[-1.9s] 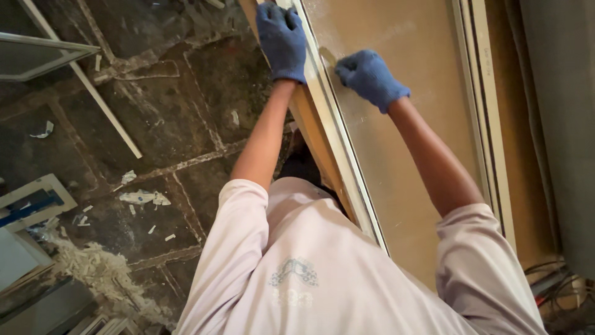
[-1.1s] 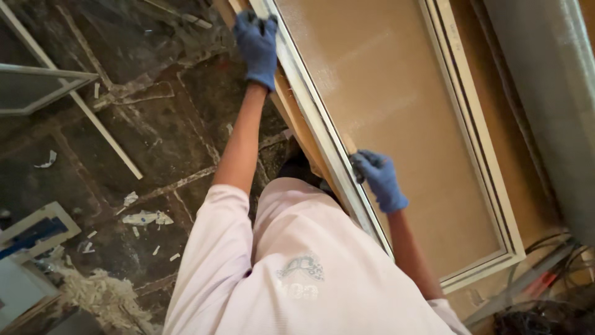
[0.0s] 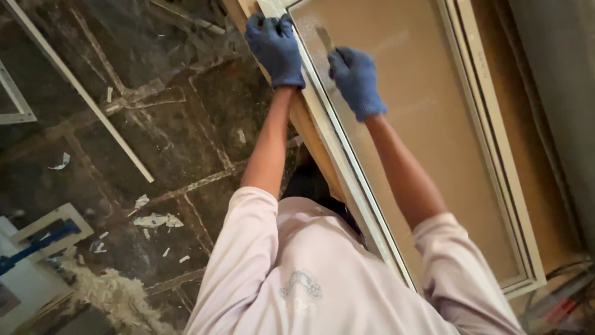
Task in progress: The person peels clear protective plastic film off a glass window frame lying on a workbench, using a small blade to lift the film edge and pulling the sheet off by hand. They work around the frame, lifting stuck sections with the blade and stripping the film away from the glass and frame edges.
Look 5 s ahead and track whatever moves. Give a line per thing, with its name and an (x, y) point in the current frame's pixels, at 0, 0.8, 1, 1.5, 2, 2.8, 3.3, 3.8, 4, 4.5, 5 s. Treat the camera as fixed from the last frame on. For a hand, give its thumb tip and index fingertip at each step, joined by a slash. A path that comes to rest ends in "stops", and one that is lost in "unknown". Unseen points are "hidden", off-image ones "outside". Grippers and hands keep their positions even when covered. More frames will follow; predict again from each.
small metal blade: (325, 40) (298, 12) (297, 14) (310, 36) (335, 88) (430, 211) (404, 211) (394, 184) (398, 152) (305, 15) outside
strip of translucent film: (327, 140) (331, 141) (332, 144) (333, 143) (334, 156) (336, 183) (334, 172) (331, 169) (331, 162) (297, 106) (293, 95)
left hand: (284, 6)/(275, 15) (281, 11)/(274, 15) (281, 10)/(274, 15) (278, 8)/(271, 11) (266, 13)/(263, 15) (299, 31)/(278, 40) (295, 34)/(285, 27) (301, 46)/(286, 51) (293, 48)/(283, 46) (272, 35)/(261, 39) (273, 32)/(266, 41)
right hand: (331, 55)/(331, 64) (305, 24)/(307, 25) (304, 30)/(305, 28) (320, 46)/(320, 44) (342, 101)/(340, 108) (425, 225)/(418, 221) (409, 221)/(399, 219) (400, 198)/(390, 199) (401, 169)/(386, 164) (312, 27)/(314, 21) outside

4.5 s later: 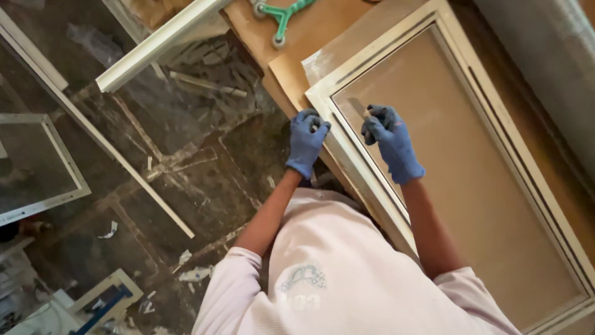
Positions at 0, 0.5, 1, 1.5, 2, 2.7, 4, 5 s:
small metal blade: (359, 108) (342, 92) (337, 94) (329, 98) (335, 107) (291, 154) (299, 139) (336, 116)
strip of translucent film: (358, 177) (358, 173) (361, 171) (361, 172) (362, 175) (327, 135) (318, 129) (355, 176)
left hand: (328, 123)/(319, 126) (332, 124)/(326, 130) (335, 124)/(329, 127) (335, 132)/(329, 134) (331, 136)/(327, 135) (327, 143)/(321, 145) (320, 141)/(314, 142) (313, 106)/(308, 104)
right hand: (368, 118)/(366, 110) (352, 89)/(347, 90) (344, 86)/(343, 90) (345, 101)/(337, 100) (347, 104)/(340, 103) (311, 158)/(306, 161) (318, 153)/(309, 155) (340, 127)/(339, 126)

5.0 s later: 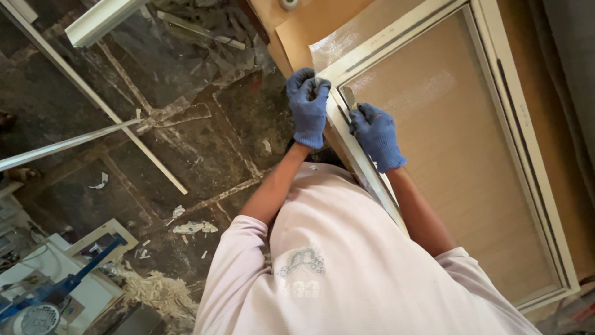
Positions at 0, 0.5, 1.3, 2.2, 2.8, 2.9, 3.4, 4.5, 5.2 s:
small metal blade: (350, 99) (345, 98) (341, 106) (342, 108) (337, 104) (340, 109) (341, 109) (411, 154) (512, 303)
strip of translucent film: (363, 166) (358, 161) (356, 165) (358, 166) (358, 164) (361, 165) (359, 171) (369, 198) (368, 230)
left hand: (326, 85)/(321, 82) (328, 84)/(323, 83) (322, 84)/(320, 81) (313, 81)/(316, 78) (313, 81)/(311, 73) (314, 80)/(311, 72) (313, 83)/(309, 84) (321, 99)/(321, 95) (366, 198)/(348, 188)
right hand: (353, 112)/(352, 110) (349, 110)/(348, 111) (347, 123)/(348, 119) (347, 120)/(348, 118) (345, 119)/(346, 117) (349, 123)/(350, 122) (347, 117)/(348, 114) (408, 167)/(407, 164) (504, 311)/(501, 305)

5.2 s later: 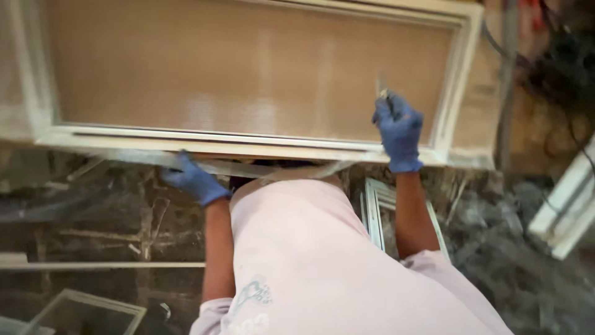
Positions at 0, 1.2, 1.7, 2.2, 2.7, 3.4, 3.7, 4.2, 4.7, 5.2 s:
small metal blade: (382, 86) (449, 144) (432, 116) (333, 119) (322, 131) (418, 143) (441, 145) (444, 145) (451, 149) (454, 153)
strip of translucent film: (223, 167) (333, 177) (295, 183) (306, 171) (297, 158) (321, 162) (399, 159) (371, 156) stops
left hand: (177, 148)/(161, 157) (300, 169)/(280, 175) (326, 162)/(319, 164) (352, 159)/(330, 164) (356, 138)/(326, 148) (353, 140)/(324, 152) (374, 153)/(351, 170) (426, 147)/(422, 155) (423, 153)/(422, 157) (416, 157)/(415, 162)
right hand: (383, 100)/(380, 97) (455, 152)/(457, 149) (446, 123)/(442, 119) (343, 122)/(334, 112) (331, 129)/(326, 125) (432, 141)/(424, 139) (458, 144)/(449, 140) (460, 147)/(453, 144) (468, 153)/(458, 149) (472, 156)/(466, 155)

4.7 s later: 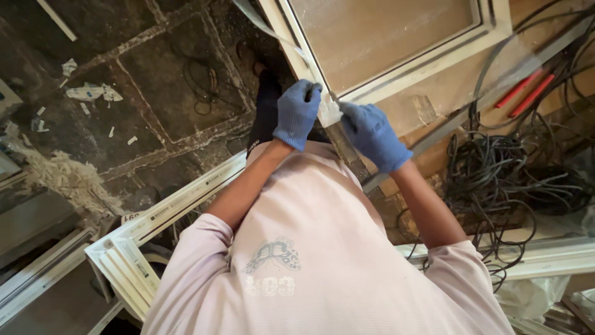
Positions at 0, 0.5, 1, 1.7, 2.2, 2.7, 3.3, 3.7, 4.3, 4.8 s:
small metal blade: (336, 100) (334, 112) (348, 112) (336, 115) (336, 110) (329, 113) (331, 102) (326, 96) (321, 83) (321, 85)
strip of translucent film: (274, 35) (272, 38) (276, 45) (283, 51) (276, 53) stops
left hand: (316, 84)/(311, 90) (307, 84)/(301, 90) (326, 110)/(319, 124) (319, 110)/(319, 116) (316, 115)/(313, 122) (314, 115)/(310, 125) (313, 118)/(312, 124) (316, 108)/(307, 114) (309, 86)/(301, 96) (309, 86)/(300, 95)
right hand: (343, 121)/(341, 108) (342, 131)/(340, 125) (356, 132)/(357, 120) (343, 135)/(341, 123) (345, 130)/(345, 118) (337, 138)/(335, 122) (339, 122)/(339, 110) (335, 114)/(335, 101) (330, 101)/(330, 90) (331, 104)/(330, 91)

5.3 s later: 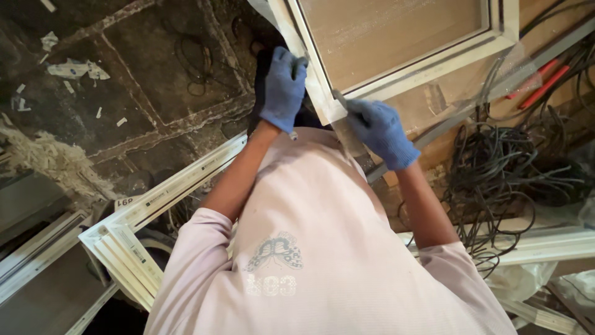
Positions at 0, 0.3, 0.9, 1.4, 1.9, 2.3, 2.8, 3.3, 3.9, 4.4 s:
small metal blade: (339, 98) (370, 98) (377, 68) (338, 65) (338, 58) outside outside (289, 21) (364, 56) (435, 75)
strip of translucent film: (284, 33) (262, 49) (246, 60) (261, 77) (251, 48) outside outside outside outside outside
white window frame with pane: (395, 39) (395, 39) (395, 39) outside outside outside stops
left hand: (304, 61)/(296, 69) (285, 80)/(280, 83) (272, 132)/(270, 134) outside outside outside (279, 11)/outside (271, 5)/outside outside outside
right hand: (351, 116)/(349, 103) (382, 118)/(382, 103) (389, 86)/(396, 65) (352, 82)/(356, 63) (350, 76)/(355, 57) outside outside (298, 27)/(301, 31) (374, 77)/(378, 63) (433, 102)/(443, 87)

